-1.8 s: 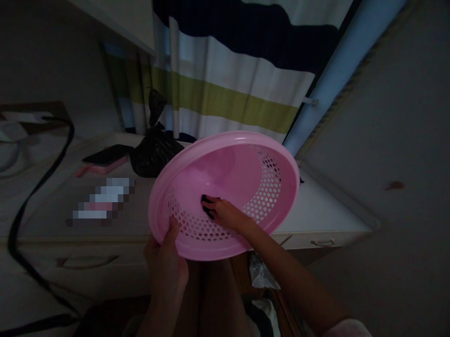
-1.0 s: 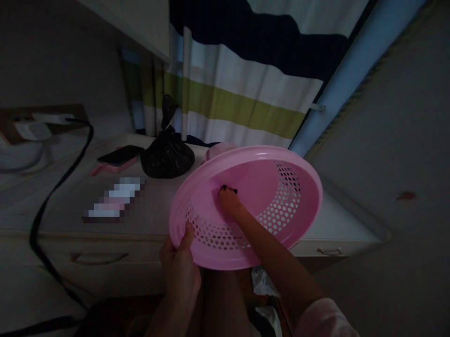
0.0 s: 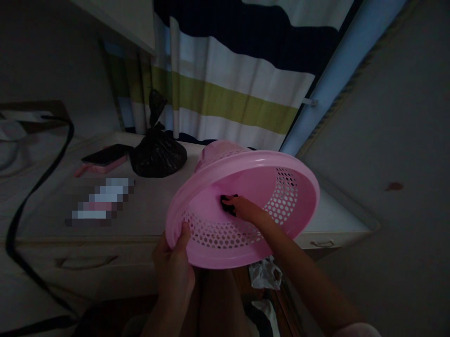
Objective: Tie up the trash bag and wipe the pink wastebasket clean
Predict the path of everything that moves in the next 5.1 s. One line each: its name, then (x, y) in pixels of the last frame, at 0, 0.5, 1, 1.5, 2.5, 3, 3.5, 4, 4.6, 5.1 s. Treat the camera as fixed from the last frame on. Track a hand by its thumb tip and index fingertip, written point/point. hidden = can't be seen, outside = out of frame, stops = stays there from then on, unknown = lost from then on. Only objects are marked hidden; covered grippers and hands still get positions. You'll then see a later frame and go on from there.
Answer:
pink plastic wastebasket: (241, 205) (240, 200) (238, 200) (240, 201) (240, 202) (233, 200) (238, 201) stops
black wiping cloth: (227, 203) (211, 197) (202, 205) (213, 194) (213, 193) (200, 203) (203, 189) (207, 195) (197, 204) (208, 196)
right hand: (233, 209)/(220, 202) (212, 200)/(204, 189) (205, 209)/(194, 192) (213, 196)/(208, 187) (213, 191)/(209, 184) (205, 209)/(197, 194) (204, 188)/(198, 180) (206, 197)/(205, 188) (197, 199)/(190, 185) (205, 192)/(203, 186)

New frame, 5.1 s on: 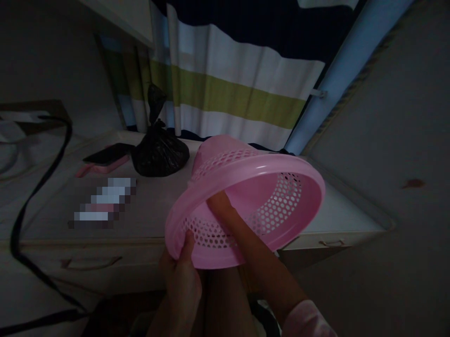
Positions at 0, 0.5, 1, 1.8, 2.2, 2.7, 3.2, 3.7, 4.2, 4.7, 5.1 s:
pink plastic wastebasket: (243, 202) (246, 200) (243, 197) (234, 192) (231, 182) (223, 178) (228, 178) (231, 179) (237, 181) stops
black wiping cloth: (211, 196) (220, 189) (212, 186) (213, 190) (212, 186) (213, 183) (223, 173) (219, 184) (221, 173) (207, 180) (208, 186)
left hand: (193, 228)/(185, 226) (195, 220)/(190, 216) (194, 215)/(187, 210) (200, 218)/(190, 207) (191, 200)/(186, 194) (191, 196)/(189, 190) (202, 205)/(195, 195) (204, 206)/(196, 196) (204, 209)/(201, 200) stops
right hand: (208, 191)/(206, 185) (216, 194)/(216, 189) (213, 194)/(209, 183) (215, 197)/(209, 185) (213, 193)/(206, 182) (216, 189)/(210, 179) (219, 179)/(220, 172) (223, 189)/(215, 182) (219, 177)/(218, 171) (213, 188)/(204, 174) (215, 191)/(202, 181)

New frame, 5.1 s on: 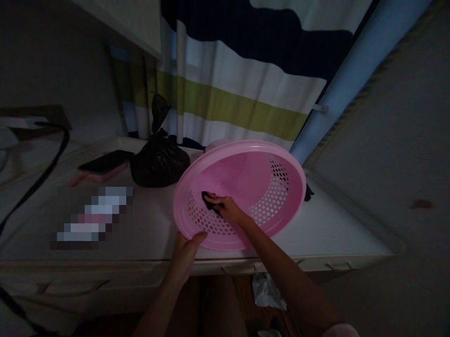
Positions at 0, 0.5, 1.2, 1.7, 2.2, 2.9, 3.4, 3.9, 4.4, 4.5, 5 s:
black wiping cloth: (209, 200) (222, 187) (212, 196) (231, 192) (216, 189) (224, 188) (211, 185) (205, 195) (206, 183) (208, 182) (209, 193)
right hand: (216, 206)/(202, 195) (224, 192)/(219, 186) (216, 207)/(210, 191) (231, 197)/(229, 189) (216, 195)/(214, 183) (223, 192)/(222, 187) (213, 191)/(209, 179) (207, 200)/(201, 183) (208, 189)/(204, 174) (211, 189)/(207, 176) (210, 204)/(207, 187)

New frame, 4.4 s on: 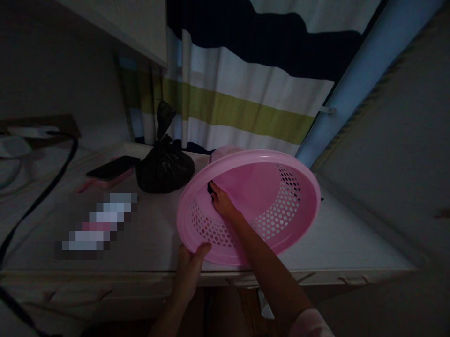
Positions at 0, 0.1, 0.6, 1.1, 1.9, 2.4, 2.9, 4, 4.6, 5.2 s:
black wiping cloth: (211, 189) (212, 188) (214, 200) (207, 202) (218, 192) (220, 196) (212, 202) (217, 194) (208, 204) (211, 188)
left hand: (209, 242)/(205, 229) (208, 241)/(204, 230) (208, 241)/(204, 229) (208, 241)/(205, 229) (212, 237)/(206, 232) (200, 232)/(194, 222) (212, 238)/(199, 219) (208, 240)/(198, 225) stops
right hand: (213, 195)/(208, 180) (216, 195)/(212, 181) (215, 211)/(211, 194) (207, 205)/(202, 196) (218, 201)/(217, 188) (223, 204)/(218, 193) (221, 212)/(208, 197) (219, 202)/(215, 191) (209, 212)/(203, 196) (213, 194)/(211, 184)

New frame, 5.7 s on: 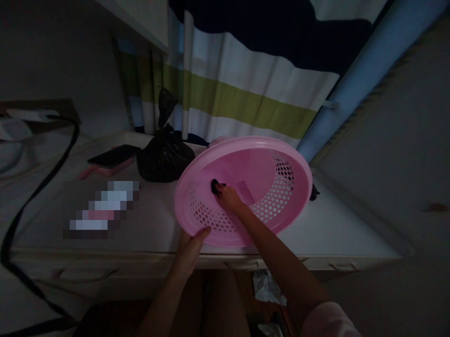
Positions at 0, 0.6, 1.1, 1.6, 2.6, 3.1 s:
black wiping cloth: (216, 187) (207, 194) (208, 178) (216, 186) (209, 174) (216, 185)
right hand: (217, 196)/(213, 186) (207, 200)/(203, 187) (209, 183)/(207, 173) (217, 194)/(214, 185) (208, 180)/(207, 171) (215, 192)/(216, 184)

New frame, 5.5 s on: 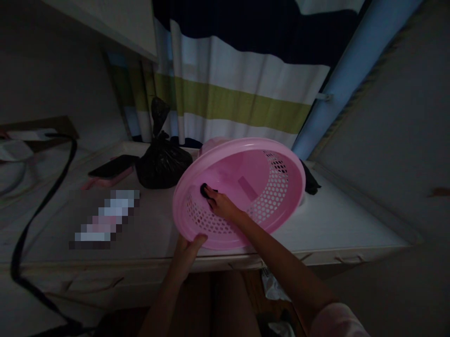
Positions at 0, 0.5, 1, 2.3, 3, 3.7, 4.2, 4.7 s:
pink plastic wastebasket: hidden (241, 193) (243, 193) (248, 197) (248, 200) (233, 195) (241, 197) (237, 197)
black wiping cloth: (206, 192) (199, 189) hidden (216, 184) (214, 186) (219, 193) (220, 186) (225, 196)
right hand: (209, 200)/(203, 187) (196, 183)/(193, 169) unknown

